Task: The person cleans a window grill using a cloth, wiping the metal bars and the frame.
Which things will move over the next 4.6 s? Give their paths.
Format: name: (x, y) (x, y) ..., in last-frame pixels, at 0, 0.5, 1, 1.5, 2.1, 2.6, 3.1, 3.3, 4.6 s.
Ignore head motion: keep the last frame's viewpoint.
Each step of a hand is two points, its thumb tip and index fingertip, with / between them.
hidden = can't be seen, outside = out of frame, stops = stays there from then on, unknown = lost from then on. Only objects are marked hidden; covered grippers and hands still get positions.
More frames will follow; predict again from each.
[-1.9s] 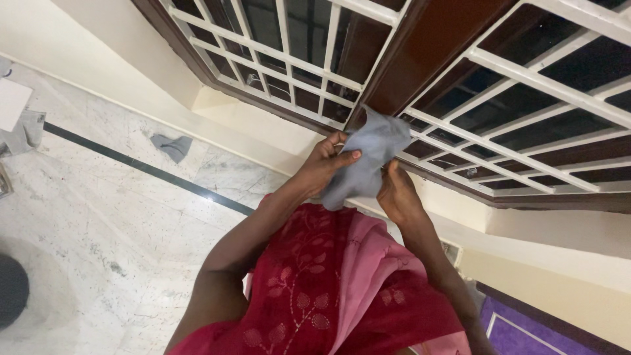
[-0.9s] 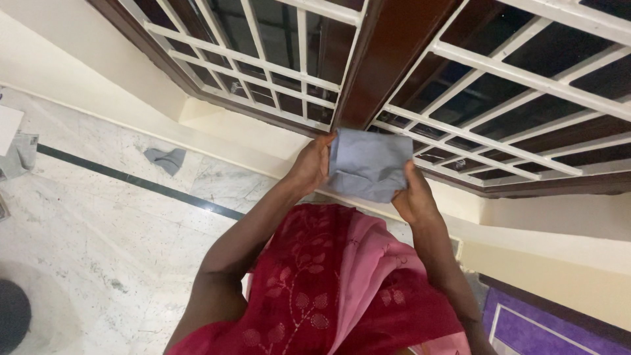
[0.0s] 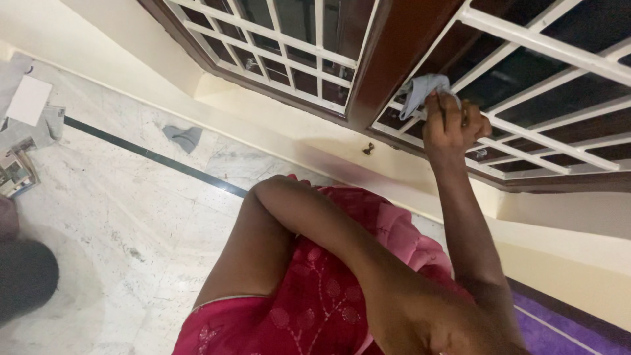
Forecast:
blue-grey cleaning cloth: (426, 93) (540, 146) (599, 159) (562, 152) (429, 88) (465, 93) (522, 38) outside outside
right hand: (434, 97)/(435, 96) (533, 147)/(551, 155) (583, 159)/(602, 148) (543, 158)/(544, 153) (395, 120)/(401, 108) (457, 121)/(460, 102) (525, 80)/(530, 65) (520, 46)/(539, 10) outside

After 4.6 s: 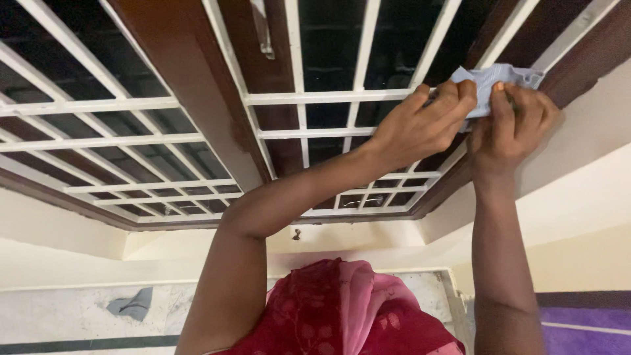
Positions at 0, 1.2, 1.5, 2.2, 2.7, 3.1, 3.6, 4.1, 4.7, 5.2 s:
blue-grey cleaning cloth: (491, 85) (271, 116) (293, 178) (295, 199) (336, 93) (318, 80) (136, 83) (94, 121) (233, 130) (234, 123)
left hand: (452, 103)/(461, 84) (271, 157)/(263, 126) (295, 200)/(288, 182) (295, 217)/(295, 199) (329, 133)/(327, 117) (290, 106)/(301, 91) (133, 122)/(124, 97) (123, 152)/(108, 129) (243, 156)/(238, 140) (233, 145)/(224, 113)
right hand: (496, 101)/(496, 89) (283, 149)/(278, 127) (302, 197)/(297, 183) (307, 216)/(300, 200) (350, 125)/(341, 103) (321, 107)/(311, 82) (165, 106)/(136, 89) (142, 151)/(110, 128) (254, 154)/(242, 141) (253, 134)/(242, 114)

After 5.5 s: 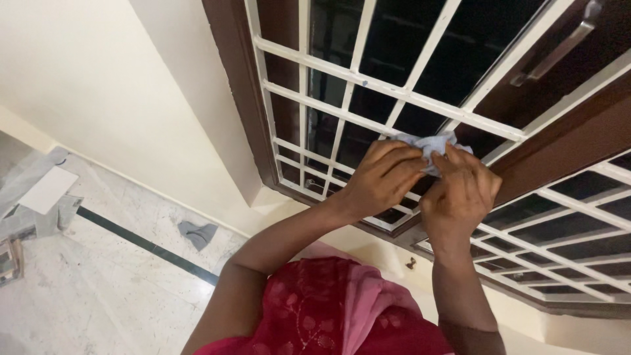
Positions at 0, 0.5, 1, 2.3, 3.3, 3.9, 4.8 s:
blue-grey cleaning cloth: (432, 148) (437, 129) (415, 124) (437, 152) (515, 142) (346, 105) (472, 177)
left hand: (422, 172)/(425, 157) (435, 159)/(434, 146) (405, 134)/(405, 130) (416, 162)/(426, 148) (475, 151)/(501, 135) (331, 125)/(339, 103) (455, 194)/(464, 181)
right hand: (448, 163)/(438, 148) (455, 161)/(450, 143) (425, 146)/(425, 127) (440, 168)/(440, 152) (523, 153)/(522, 143) (364, 134)/(356, 113) (478, 199)/(492, 183)

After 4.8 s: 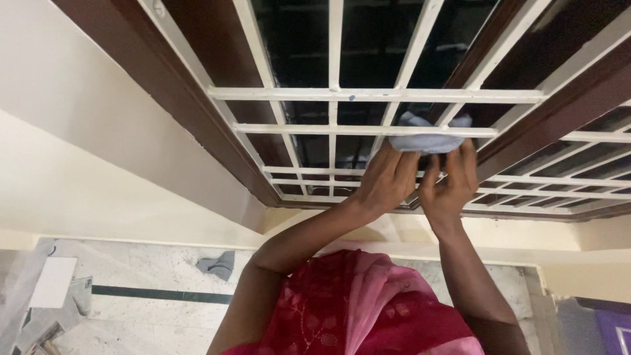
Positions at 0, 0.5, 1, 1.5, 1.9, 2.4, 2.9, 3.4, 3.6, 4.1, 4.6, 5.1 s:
blue-grey cleaning cloth: (427, 137) (408, 159) (384, 128) (363, 160) (339, 143) (295, 126) (291, 156) (274, 167) (277, 163) (333, 164) (413, 177) (401, 189)
left hand: (416, 159)/(421, 143) (405, 175)/(402, 166) (372, 146)/(373, 131) (355, 170)/(350, 165) (333, 157)/(332, 147) (298, 150)/(288, 133) (291, 169)/(278, 151) (275, 177)/(270, 168) (278, 181)/(267, 163) (335, 175)/(335, 161) (400, 188)/(404, 171) (391, 200)/(398, 187)
right hand: (441, 157)/(447, 137) (418, 176)/(421, 171) (391, 145)/(394, 130) (377, 166)/(381, 157) (348, 152)/(348, 141) (312, 145)/(310, 128) (306, 163)/(302, 148) (285, 175)/(282, 161) (290, 176)/(288, 161) (348, 175)/(346, 165) (420, 182)/(429, 170) (402, 207)/(399, 188)

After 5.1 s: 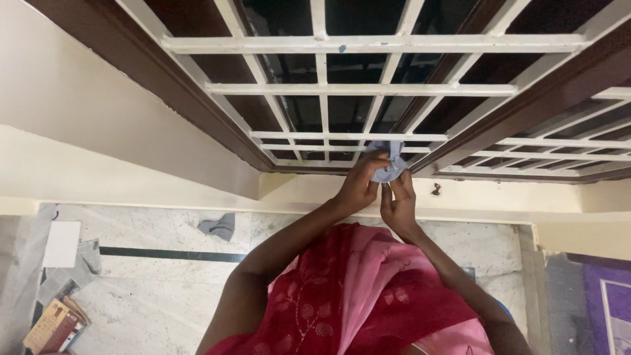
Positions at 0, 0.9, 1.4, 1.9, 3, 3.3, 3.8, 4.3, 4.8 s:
blue-grey cleaning cloth: (388, 163) (368, 147) (350, 168) (331, 150) (260, 154) (272, 155) (402, 155) (410, 155) (407, 146)
left hand: (379, 175)/(385, 161) (350, 157)/(348, 142) (343, 174)/(336, 157) (321, 157)/(319, 146) (261, 172)/(258, 156) (278, 175)/(268, 160) (385, 172)/(389, 160) (405, 173)/(411, 152) (404, 164)/(397, 146)
right hand: (390, 182)/(386, 162) (377, 157)/(377, 146) (366, 168)/(366, 160) (334, 167)/(326, 145) (275, 174)/(269, 154) (289, 173)/(283, 163) (405, 167)/(401, 161) (412, 169)/(409, 155) (406, 162)/(405, 157)

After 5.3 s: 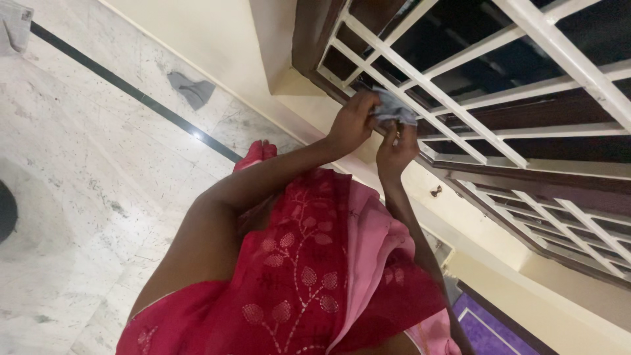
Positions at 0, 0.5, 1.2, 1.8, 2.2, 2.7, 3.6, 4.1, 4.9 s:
blue-grey cleaning cloth: (392, 107) (379, 109) (335, 80) (333, 86) (331, 85) (348, 86) (382, 116) (411, 130) (535, 165)
left hand: (376, 117)/(378, 101) (356, 114)/(358, 104) (318, 93)/(314, 87) (321, 101)/(318, 98) (314, 95)/(315, 72) (329, 87)/(335, 71) (250, 233)/(246, 212) (308, 288)/(267, 228) (303, 304)/(282, 268)
right hand: (393, 124)/(396, 117) (373, 119)/(377, 114) (327, 106)/(330, 89) (331, 109)/(336, 93) (338, 113)/(334, 90) (348, 115)/(348, 97) (376, 125)/(379, 126) (411, 151)/(411, 137) (496, 143)/(532, 141)

